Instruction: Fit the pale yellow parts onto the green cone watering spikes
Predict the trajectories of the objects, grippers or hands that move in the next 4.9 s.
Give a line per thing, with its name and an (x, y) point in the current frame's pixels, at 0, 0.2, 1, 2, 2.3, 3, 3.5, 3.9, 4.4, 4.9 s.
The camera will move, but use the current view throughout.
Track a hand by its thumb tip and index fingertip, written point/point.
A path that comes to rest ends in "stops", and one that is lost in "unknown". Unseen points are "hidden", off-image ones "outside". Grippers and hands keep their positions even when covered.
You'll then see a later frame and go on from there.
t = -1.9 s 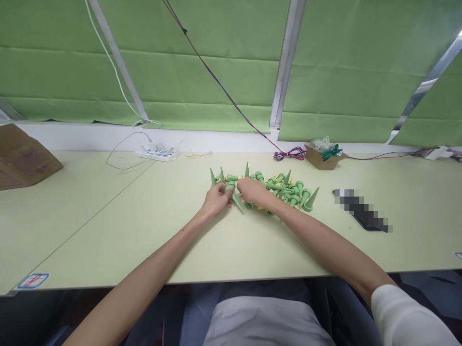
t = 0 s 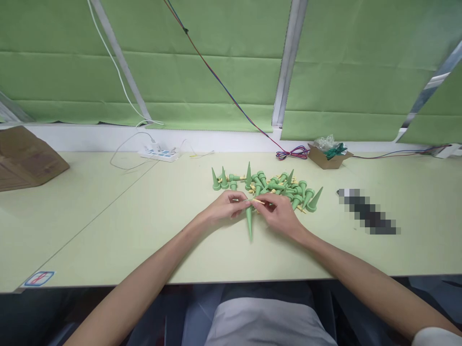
green cone watering spike: (249, 217) (250, 217) (247, 213) (248, 211) (247, 210) (246, 210) (246, 213) (245, 211) (245, 212) (247, 204)
left hand: (254, 202)/(248, 210) (253, 202)/(248, 209) (252, 197)/(248, 203) (251, 196)/(249, 204) (251, 196)/(249, 204) (252, 196)/(248, 203) (255, 198)/(250, 205) (252, 196)/(249, 204) (254, 199)/(250, 206) (246, 185)/(245, 189)
right hand: (255, 202)/(253, 206) (256, 200)/(255, 203) (257, 200)/(256, 204) (255, 201)/(254, 203) (255, 202)/(254, 203) (254, 202)/(254, 208) (255, 200)/(262, 214) (253, 202)/(260, 214) (252, 203)/(260, 215) (255, 195)/(263, 210)

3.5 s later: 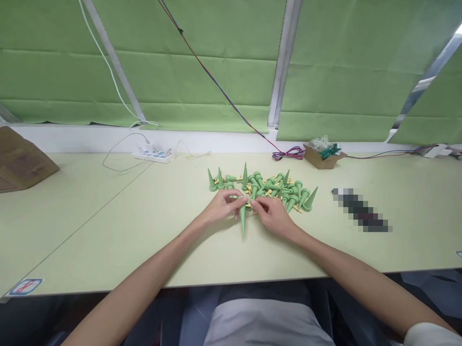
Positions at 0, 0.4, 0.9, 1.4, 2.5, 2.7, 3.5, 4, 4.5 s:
green cone watering spike: (243, 214) (242, 212) (242, 213) (244, 205) (246, 201) (246, 197) (247, 192) (248, 195) (250, 205)
small pale yellow valve: (250, 203) (250, 202) (250, 202) (252, 198) (255, 197) stops
left hand: (251, 199)/(247, 206) (249, 197)/(245, 205) (250, 200)/(246, 207) (243, 186)/(242, 190) (246, 194)/(243, 202) (248, 199)/(245, 204) (249, 198)/(246, 198) (245, 190)/(245, 211) (249, 197)/(241, 210)
right hand: (251, 201)/(259, 215) (249, 202)/(256, 215) (248, 204)/(257, 216) (252, 196)/(260, 211) (255, 198)/(257, 207) (255, 198)/(259, 208) (255, 194)/(263, 207) (257, 195)/(260, 206) (256, 196)/(260, 206)

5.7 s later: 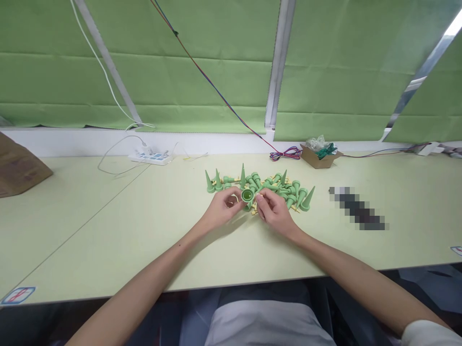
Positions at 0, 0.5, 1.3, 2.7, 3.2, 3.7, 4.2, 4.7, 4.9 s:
left hand: (250, 201)/(243, 203) (243, 190)/(241, 211) (250, 203)/(245, 207) (243, 193)/(240, 208) (246, 195)/(243, 214) (253, 208)/(244, 207) (250, 203)/(245, 209) (243, 189)/(246, 212) (245, 192)/(246, 213)

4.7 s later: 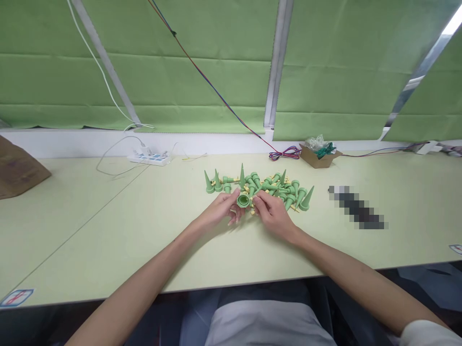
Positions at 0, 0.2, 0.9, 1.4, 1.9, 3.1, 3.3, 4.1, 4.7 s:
green cone watering spike: (243, 201) (245, 203) (247, 196) (250, 193) (245, 198) (248, 201) (247, 200) (245, 200) (245, 203)
left hand: (242, 189)/(245, 212) (244, 192)/(246, 214) (251, 204)/(251, 199) (248, 196)/(244, 214) (244, 190)/(248, 215) (252, 207)/(246, 202) (251, 206)/(248, 200) (249, 202)/(248, 208) (246, 197)/(246, 208)

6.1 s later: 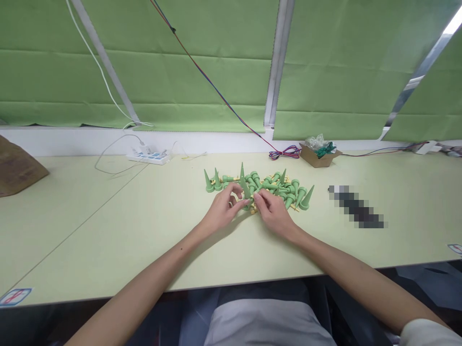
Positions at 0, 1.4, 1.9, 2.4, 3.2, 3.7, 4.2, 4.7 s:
green cone watering spike: (246, 193) (245, 201) (250, 210) (249, 206) (246, 200) (246, 200) (247, 200) (247, 203)
left hand: (248, 200)/(243, 197) (246, 193)/(243, 212) (253, 205)/(244, 212) (255, 213)/(250, 205) (254, 209)/(246, 205) (249, 205)/(249, 201) (248, 197)/(245, 203) (246, 193)/(246, 209)

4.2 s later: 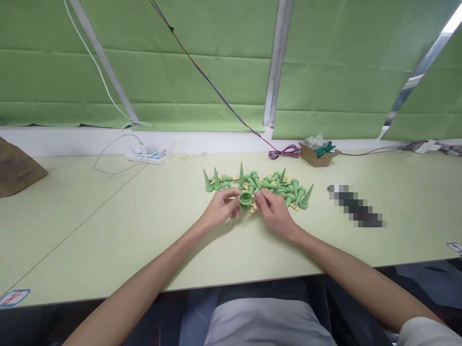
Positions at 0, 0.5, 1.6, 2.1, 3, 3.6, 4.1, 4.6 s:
left hand: (247, 196)/(244, 203) (245, 192)/(245, 209) (248, 201)/(251, 195) (245, 189)/(243, 216) (253, 204)/(242, 209) (251, 206)/(250, 197) (252, 204)/(246, 212) (240, 186)/(252, 212)

